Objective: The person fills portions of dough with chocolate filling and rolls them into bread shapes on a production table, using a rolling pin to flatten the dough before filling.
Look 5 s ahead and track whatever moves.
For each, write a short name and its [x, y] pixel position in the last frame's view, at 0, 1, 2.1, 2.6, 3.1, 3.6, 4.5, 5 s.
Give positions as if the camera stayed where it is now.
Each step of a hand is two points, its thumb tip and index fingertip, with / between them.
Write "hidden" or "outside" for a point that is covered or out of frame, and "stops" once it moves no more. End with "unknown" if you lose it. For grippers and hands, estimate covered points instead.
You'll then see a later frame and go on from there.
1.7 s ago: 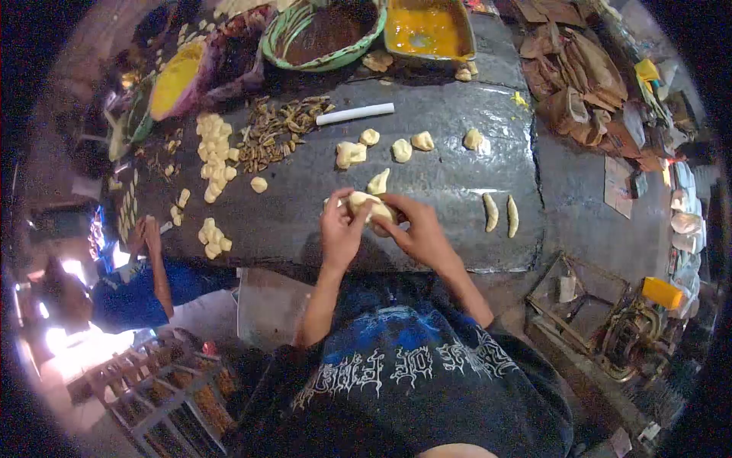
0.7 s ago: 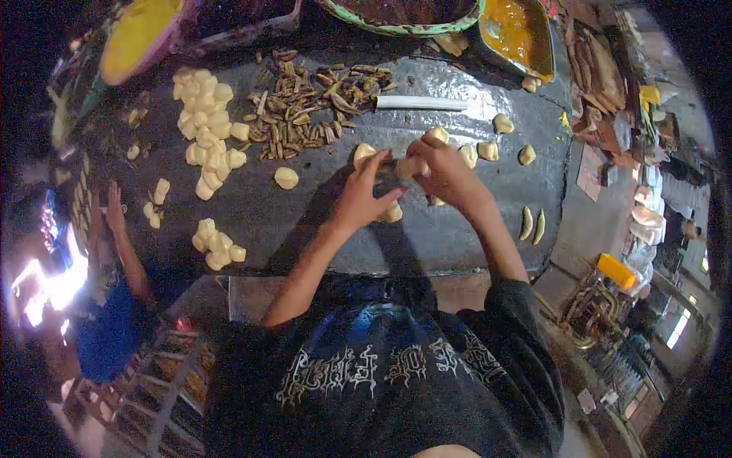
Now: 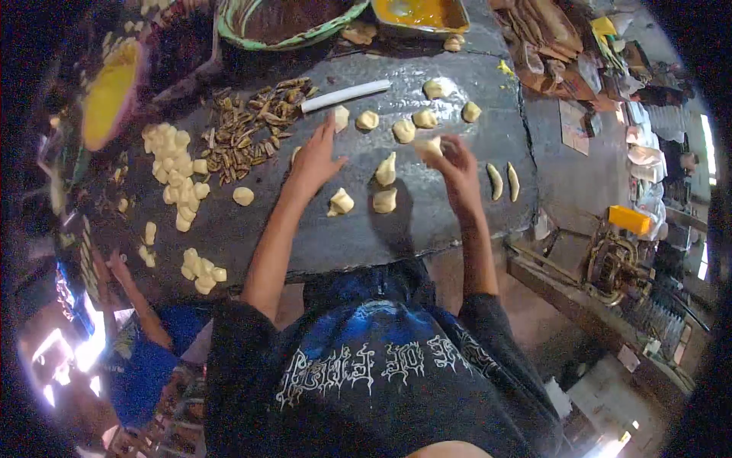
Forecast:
dough portion with chocolate filling: [429, 147] [517, 189] [396, 133] [273, 22] [300, 7] [302, 142] [229, 267] [188, 213]
left hand: [343, 146]/[332, 123] [477, 221]/[462, 197] [291, 124]/[276, 74] [217, 125]/[217, 112] [237, 151]/[236, 139] [267, 153]/[288, 153] [226, 304]/[204, 272] [167, 242]/[163, 212]
right hand: [433, 155]/[436, 133] [528, 212]/[521, 193] [390, 109]/[385, 101] [271, 22]/[251, 20] outside [322, 147]/[298, 166] [325, 151]/[319, 145] [275, 143]/[272, 137]

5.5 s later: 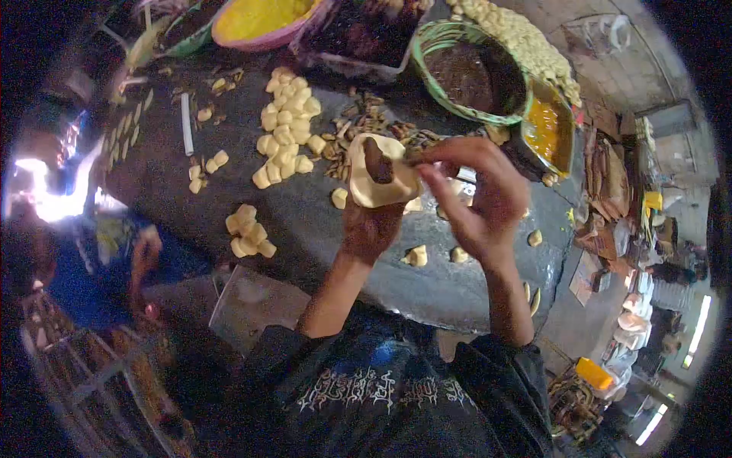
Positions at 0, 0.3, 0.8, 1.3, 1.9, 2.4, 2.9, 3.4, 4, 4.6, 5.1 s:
white rolling pin: [466, 175] [466, 175] [466, 175] [466, 175] [466, 175] [466, 175] [465, 174] [497, 261] [463, 281] [483, 232] [474, 236]
dough portion with chocolate filling: [382, 171] [475, 263] [558, 396] [509, 321] [461, 284] [461, 284] [461, 284] [461, 284] [459, 289] [472, 273] [463, 272]
elongated dough lump: [460, 254] [460, 254] [460, 254] [460, 254] [460, 254] [515, 216] [502, 198] stops
angular dough lump: [415, 256] [415, 256] [415, 256] [415, 256] [415, 256] [382, 219] [365, 222] stops
brown banana strip: [409, 161] [494, 282] hidden hidden hidden hidden hidden hidden hidden hidden hidden
left hand: [372, 175]/[383, 142] [439, 264]/[474, 231] [540, 423]/[568, 376] [511, 327]/[511, 311] [456, 279]/[457, 268] [395, 230]/[390, 211] [402, 259]/[396, 244] [454, 277]/[460, 263] [461, 275]/[463, 252] [486, 242]/[493, 225] [456, 277]/[462, 264]
right hand: [426, 172]/[430, 156] [484, 324]/[506, 294] [559, 398]/[577, 392] [522, 337]/[526, 326] [478, 286]/[485, 282] [510, 221]/[520, 204] [475, 188]/[473, 167] [502, 281]/[505, 262] [473, 290]/[483, 269] [497, 233]/[519, 218] [470, 283]/[477, 273]

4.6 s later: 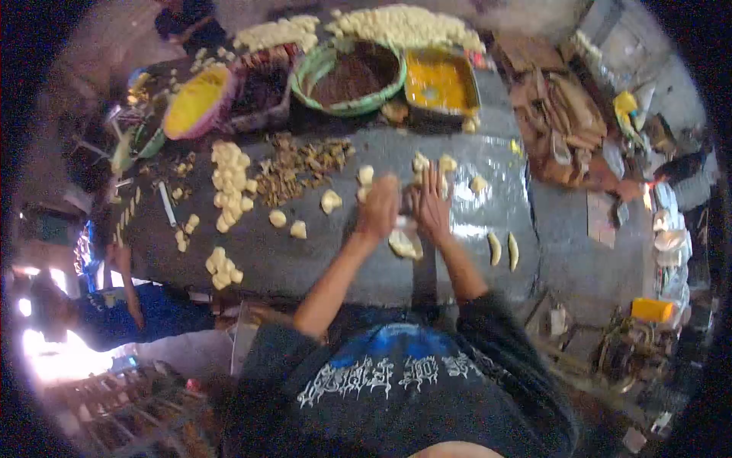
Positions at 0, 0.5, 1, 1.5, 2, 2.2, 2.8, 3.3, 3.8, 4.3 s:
dough portion with chocolate filling: [404, 238] [399, 242] [402, 235] [402, 228] [423, 272] [442, 275] [404, 282] [321, 341] [296, 327] [295, 326]
left hand: [395, 201]/[395, 183] [396, 249]/[396, 235] [391, 239]/[395, 222] [399, 234]/[397, 216] [427, 276]/[429, 267] [443, 280]/[445, 269] [370, 301]/[368, 285] [318, 390]/[314, 385] [346, 397]/[346, 396] [362, 383]/[358, 381]
right hand: [412, 191]/[427, 167] [414, 251]/[413, 237] [406, 241]/[408, 218] [409, 234]/[408, 218] [435, 280]/[435, 274] [451, 285]/[450, 277] [409, 296]/[409, 287] [322, 349]/[322, 345] [294, 339]/[292, 332] [324, 347]/[316, 341]

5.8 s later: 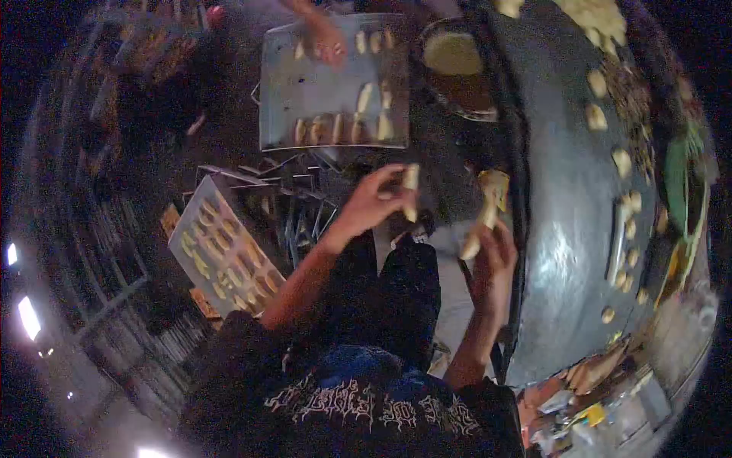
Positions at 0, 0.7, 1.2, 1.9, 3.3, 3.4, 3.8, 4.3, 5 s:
tapered dough roll: [411, 192] [320, 89] [318, 94] stops
tapered dough roll: [480, 229] [341, 86] [339, 94] stops
left hand: [412, 198]/[409, 171] [320, 95]/[317, 81] [320, 101]/[310, 87] [320, 103]/[312, 90] [318, 234]/[318, 228] [318, 249]/[317, 243] [337, 278]/[332, 271] [338, 267]/[335, 262] [310, 209]/[309, 205]
right hand: [482, 230]/[483, 217] [335, 90]/[344, 85] [343, 104]/[355, 89] [355, 93]/[361, 82] [416, 214]/[421, 190] [439, 253]/[450, 229] [515, 335]/[531, 324] [542, 338]/[555, 323] [489, 231]/[504, 211]

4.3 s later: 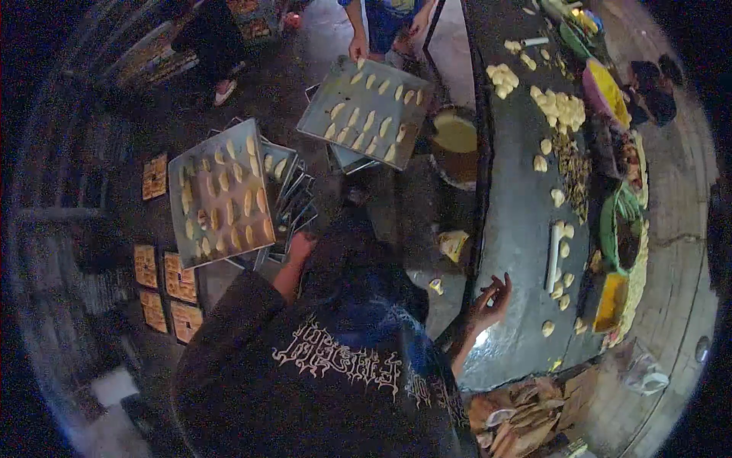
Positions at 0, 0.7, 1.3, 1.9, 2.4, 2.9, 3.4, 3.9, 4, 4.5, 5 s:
dough portion with chocolate filling: hidden hidden hidden [557, 230] [557, 230] [564, 232] [565, 205] [557, 249] [558, 248] [564, 240] [592, 204]
left hand: [315, 243]/[313, 240] [317, 184]/[315, 183] [323, 187]/[322, 185] [357, 198]/[357, 193] [504, 118]/[506, 119] [551, 173]/[552, 173] [565, 196]/[566, 189] [581, 249]/[586, 229] [585, 274]/[592, 262] [591, 238]/[584, 237] [606, 210]/[606, 207]
right hand: [498, 283]/[508, 272] [464, 191]/[473, 185] [482, 206]/[487, 199] [549, 327]/[559, 324] [569, 293]/[580, 291] [566, 234]/[568, 235] [567, 204]/[571, 199] [553, 263]/[560, 255] [562, 268]/[555, 257] [560, 244]/[558, 236] [606, 232]/[597, 211]

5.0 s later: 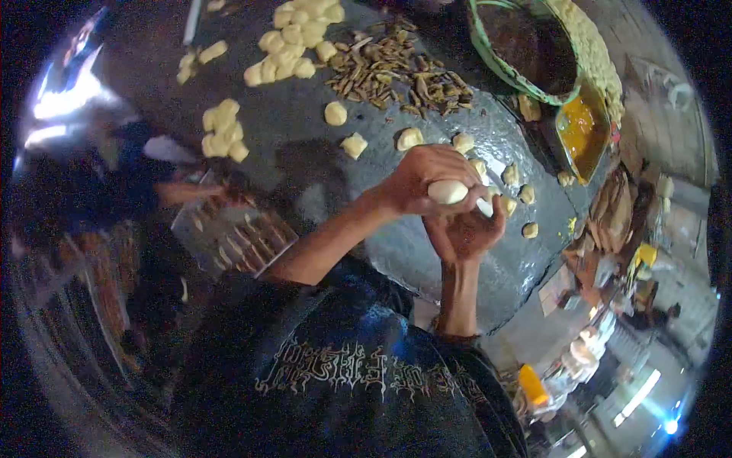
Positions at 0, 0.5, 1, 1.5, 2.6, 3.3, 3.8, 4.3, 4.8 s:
dough portion with chocolate filling: [448, 191] [549, 54] [488, 24] [528, 52] [407, 208] [307, 101] [354, 70] [445, 144] [526, 362]
brown banana strip: hidden hidden hidden hidden hidden [421, 95] [440, 73] [465, 171] hidden
left hand: [473, 202]/[471, 189] [431, 79]/[438, 55] [395, 69]/[402, 65] [393, 94]/[399, 89] [396, 233]/[417, 202] [281, 116]/[297, 87] [311, 71]/[343, 48] [401, 158]/[443, 129] [492, 401]/[533, 362]
right hand: [501, 201]/[467, 172] [550, 51]/[542, 59] [490, 31]/[489, 24] [551, 35]/[521, 34] [498, 262]/[499, 244] [419, 112]/[422, 107] [441, 75]/[440, 74] [483, 204]/[493, 181] [525, 394]/[536, 405]

